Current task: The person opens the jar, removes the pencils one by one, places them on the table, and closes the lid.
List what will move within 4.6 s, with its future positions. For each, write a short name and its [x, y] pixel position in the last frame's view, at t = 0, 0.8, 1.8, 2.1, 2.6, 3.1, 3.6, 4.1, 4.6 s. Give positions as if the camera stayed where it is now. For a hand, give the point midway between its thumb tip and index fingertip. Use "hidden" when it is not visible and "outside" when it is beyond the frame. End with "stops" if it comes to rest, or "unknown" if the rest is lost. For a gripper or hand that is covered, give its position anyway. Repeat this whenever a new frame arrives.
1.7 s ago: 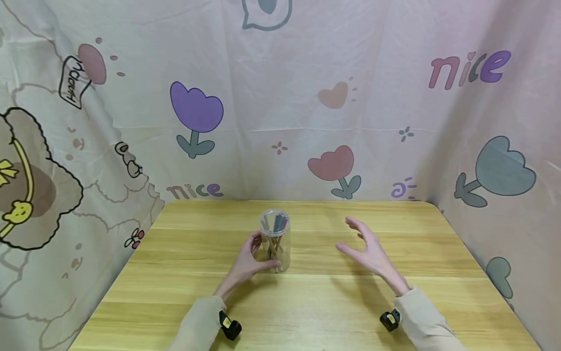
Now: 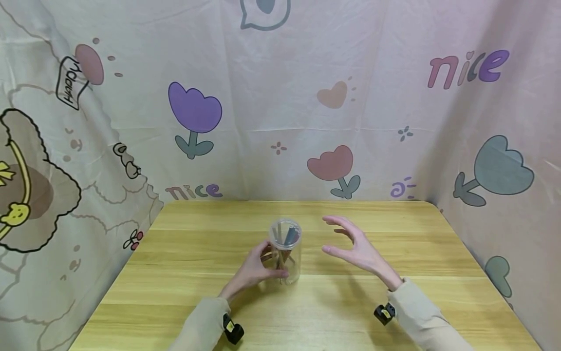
right hand: [320, 234] [297, 235] [283, 238] stops

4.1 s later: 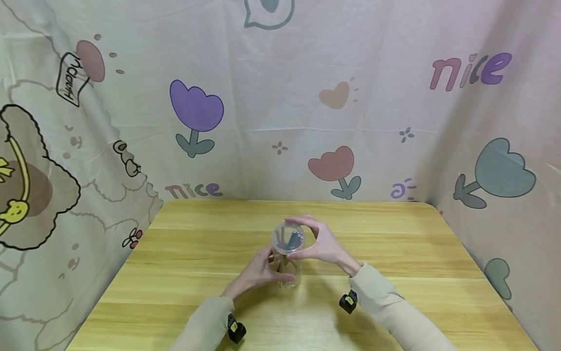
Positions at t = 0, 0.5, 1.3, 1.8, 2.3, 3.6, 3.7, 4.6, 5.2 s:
round clear jar lid: [288, 238] [288, 236] [288, 237] [288, 238] [288, 236] [288, 237] [288, 237] [294, 231] [310, 228]
right hand: [281, 240] [282, 238] [280, 240] [282, 239] [279, 240] [283, 239] [284, 239] [290, 232] [302, 229]

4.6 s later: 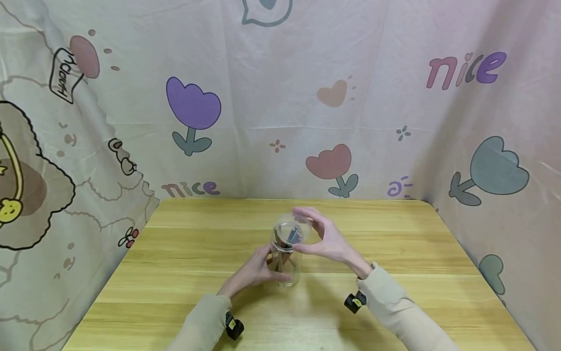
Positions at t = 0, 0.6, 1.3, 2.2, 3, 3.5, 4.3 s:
round clear jar lid: [293, 229] [309, 226] [325, 244] [320, 281] stops
right hand: [288, 230] [300, 227] [317, 247] [314, 284] [313, 286] [317, 261] [304, 227]

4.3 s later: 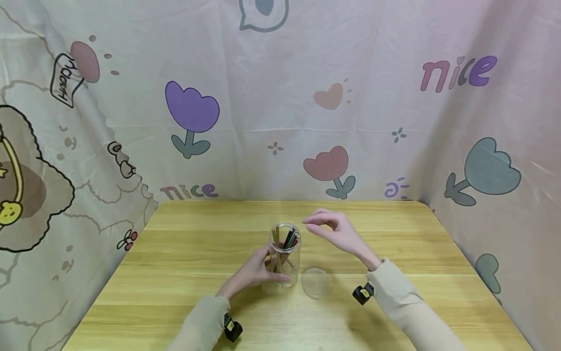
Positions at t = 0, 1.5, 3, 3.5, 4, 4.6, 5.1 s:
dark blue pencil with eraser: hidden [286, 249] [291, 235] [295, 231] [300, 226] [309, 211] [326, 205]
right hand: [301, 228] [285, 235] [298, 211] [303, 206] [309, 200] [323, 193] [343, 183]

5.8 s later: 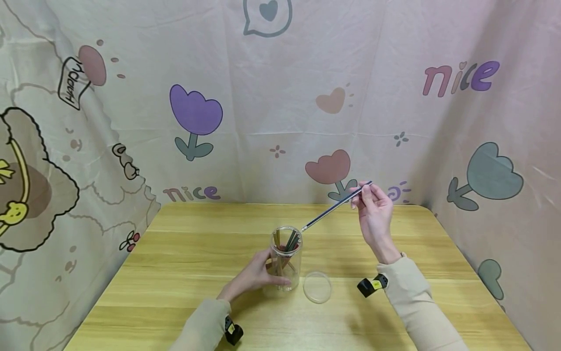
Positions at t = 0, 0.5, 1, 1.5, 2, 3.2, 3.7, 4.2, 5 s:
dark blue pencil with eraser: [337, 206] [345, 218] [343, 235] [350, 247] [349, 255] [345, 265] stops
right hand: [359, 185] [356, 189] [345, 206] [344, 220] [342, 230] [336, 241] [334, 243] stops

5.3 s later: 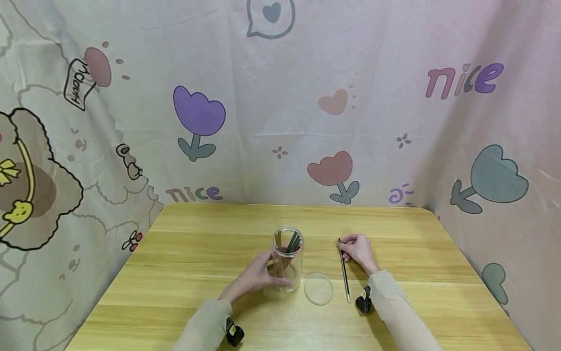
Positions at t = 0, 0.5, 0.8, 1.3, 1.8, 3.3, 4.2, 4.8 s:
right hand: [335, 247] [335, 246] [336, 245] [336, 242] [335, 236] [299, 233] [292, 235] [289, 235]

